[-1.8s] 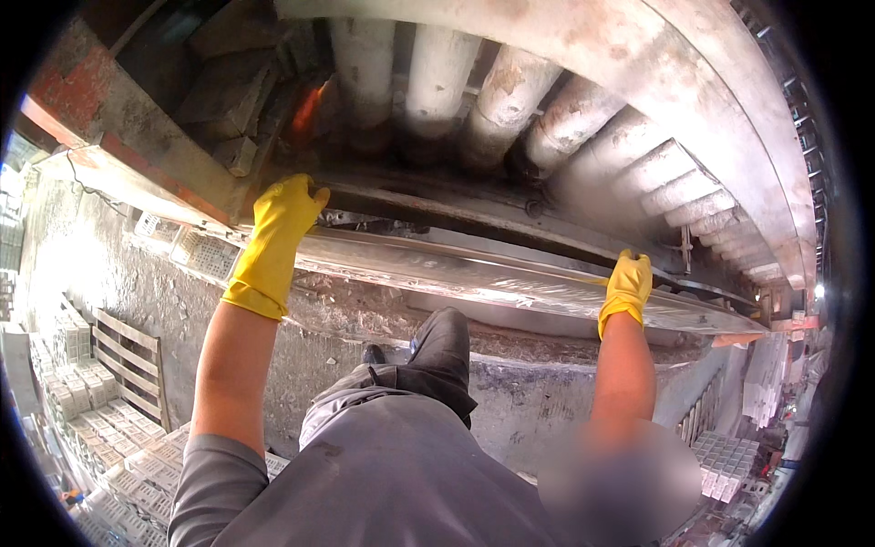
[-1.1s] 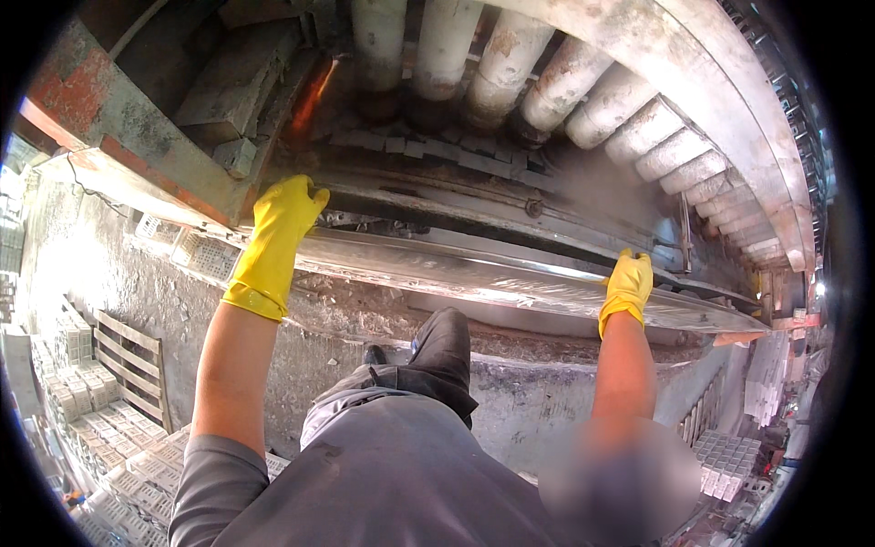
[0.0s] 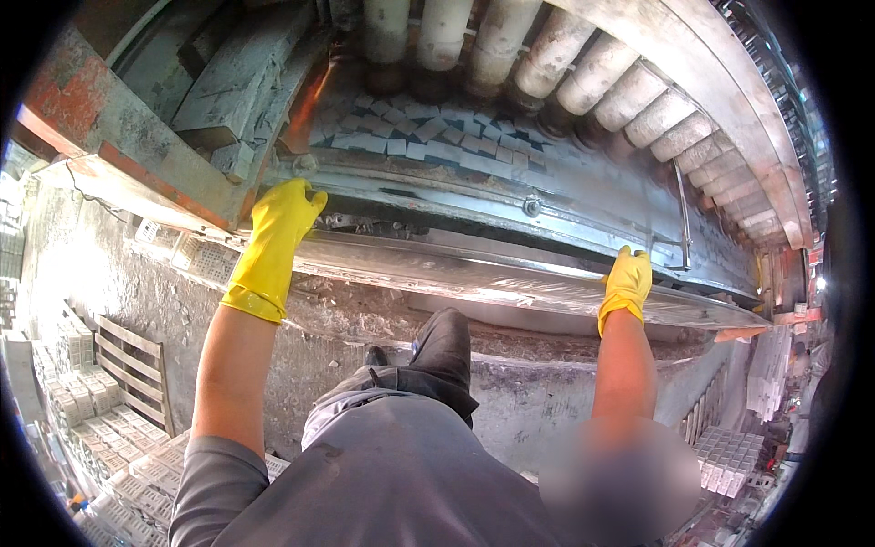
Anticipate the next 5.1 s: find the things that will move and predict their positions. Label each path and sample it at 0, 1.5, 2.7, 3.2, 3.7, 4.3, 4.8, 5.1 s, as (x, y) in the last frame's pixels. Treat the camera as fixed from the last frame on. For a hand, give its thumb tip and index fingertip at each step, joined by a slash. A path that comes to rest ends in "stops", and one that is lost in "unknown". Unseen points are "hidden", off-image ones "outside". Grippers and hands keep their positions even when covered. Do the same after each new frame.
right hand: (629, 245)/(639, 251) (630, 243)/(636, 248) (626, 237)/(634, 243) (625, 230)/(633, 239) (625, 232)/(635, 240) (627, 240)/(629, 248) (625, 253)/(633, 261) (624, 265)/(632, 273)

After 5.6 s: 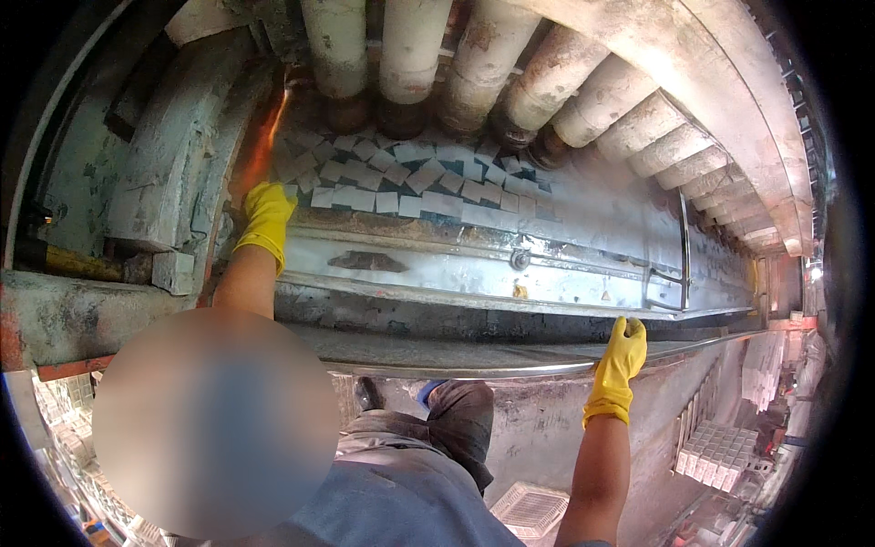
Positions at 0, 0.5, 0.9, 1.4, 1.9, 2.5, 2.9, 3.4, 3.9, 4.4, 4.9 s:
small square grey stone tile: (290, 191) (300, 191) (295, 192) (304, 195) hidden hidden hidden hidden hidden hidden (283, 174)
left hand: (293, 198)/(278, 189) (301, 202)/(292, 186) (294, 199)/(288, 182) (304, 201)/(298, 188) (269, 183)/(269, 163) (278, 157)/(269, 145) (265, 149)/(260, 146) (266, 133)/(256, 134) (273, 142)/(265, 136) (280, 160)/(273, 149) (286, 178)/(277, 168)
right hand: (623, 318)/(632, 320) (623, 313)/(631, 317) (622, 315)/(630, 317) (622, 316)/(631, 318) (622, 313)/(630, 314) (619, 304)/(628, 305) (618, 282)/(628, 287) (620, 259)/(629, 265) (621, 252)/(630, 259) (620, 268)/(628, 274) (620, 298)/(629, 301)

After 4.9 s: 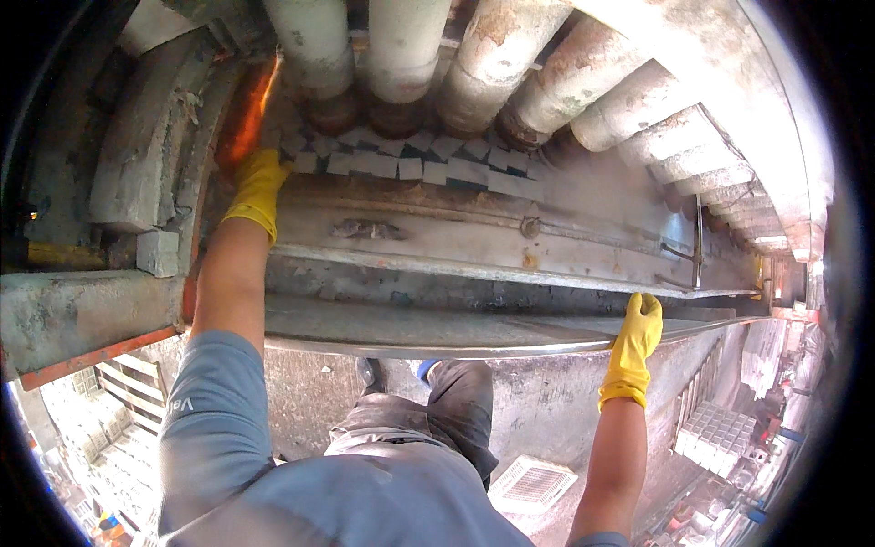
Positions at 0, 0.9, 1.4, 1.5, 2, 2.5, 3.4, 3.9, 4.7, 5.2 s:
small square grey stone tile: (284, 160) (301, 164) (284, 178) (284, 175) (300, 177) hidden hidden hidden hidden hidden
left hand: (288, 164)/(278, 154) (290, 173)/(296, 156) (281, 180)/(286, 172) (281, 173)/(289, 158) (282, 189)/(302, 161) (297, 182)/(303, 156) (318, 260)/(309, 232) (285, 335)/(268, 329) (287, 322)/(266, 319) (289, 318)/(270, 312)
right hand: (638, 293)/(646, 295) (636, 318)/(643, 318) (637, 325)/(644, 324) (637, 325)/(645, 324) (638, 328)/(645, 326) (637, 322)/(645, 322) (641, 305)/(649, 305) (646, 303)/(653, 303) (650, 308)/(654, 308) (649, 315)/(651, 316)

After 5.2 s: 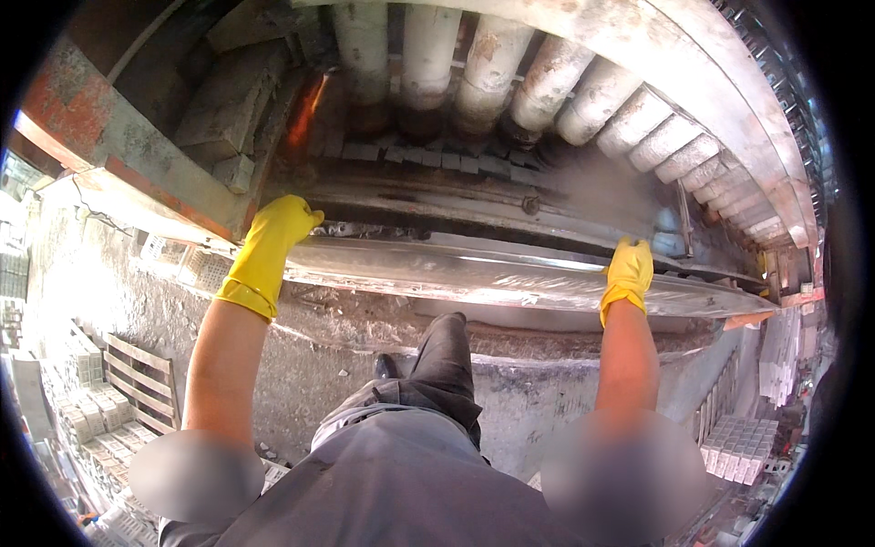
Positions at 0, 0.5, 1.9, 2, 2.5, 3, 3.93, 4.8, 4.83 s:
left hand: (321, 216)/(304, 220) (321, 218)/(306, 221) (368, 151)/(357, 127) (373, 146)/(360, 122) (378, 159)/(361, 130) (370, 182)/(349, 153) (469, 279)/(446, 252) (464, 251)/(466, 218) (445, 240)/(445, 210)
right hand: (630, 235)/(636, 245) (625, 239)/(637, 244) (625, 254)/(634, 262) (626, 257)/(635, 264) (626, 255)/(637, 263) (627, 254)/(638, 264) (625, 236)/(632, 241) (592, 215)/(603, 222) (593, 219)/(605, 225)

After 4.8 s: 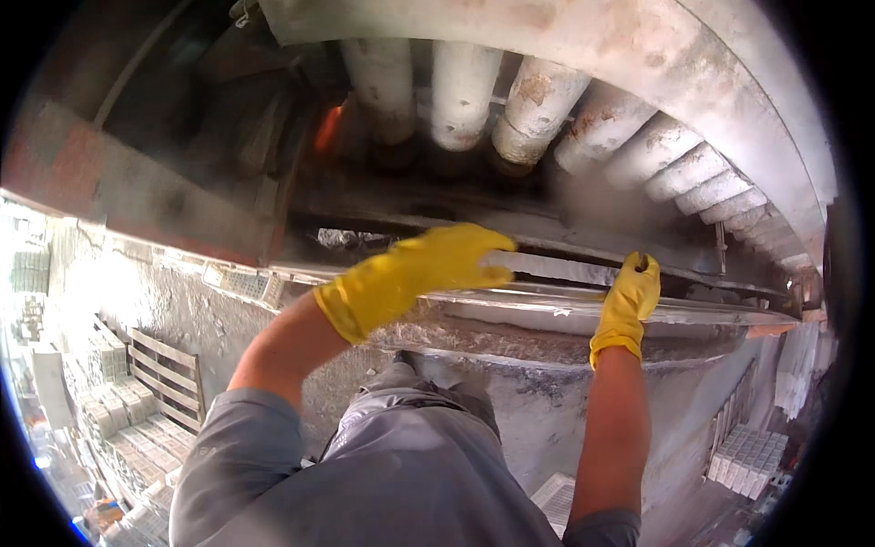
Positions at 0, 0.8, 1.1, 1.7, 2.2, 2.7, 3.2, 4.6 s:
left hand: (503, 277)/(501, 243) (355, 180)/(339, 158) (358, 179)/(336, 154) (346, 192)/(332, 178) (335, 179)/(333, 168) (324, 168)/(321, 159) (345, 170)/(348, 150) (538, 347)/(533, 300)
right hand: (637, 253)/(646, 257) (634, 297)/(643, 299) (634, 306)/(644, 307) (634, 323)/(643, 323) (635, 322)/(645, 323) (637, 320)/(646, 320) (639, 316)/(648, 317) (631, 308)/(647, 302)

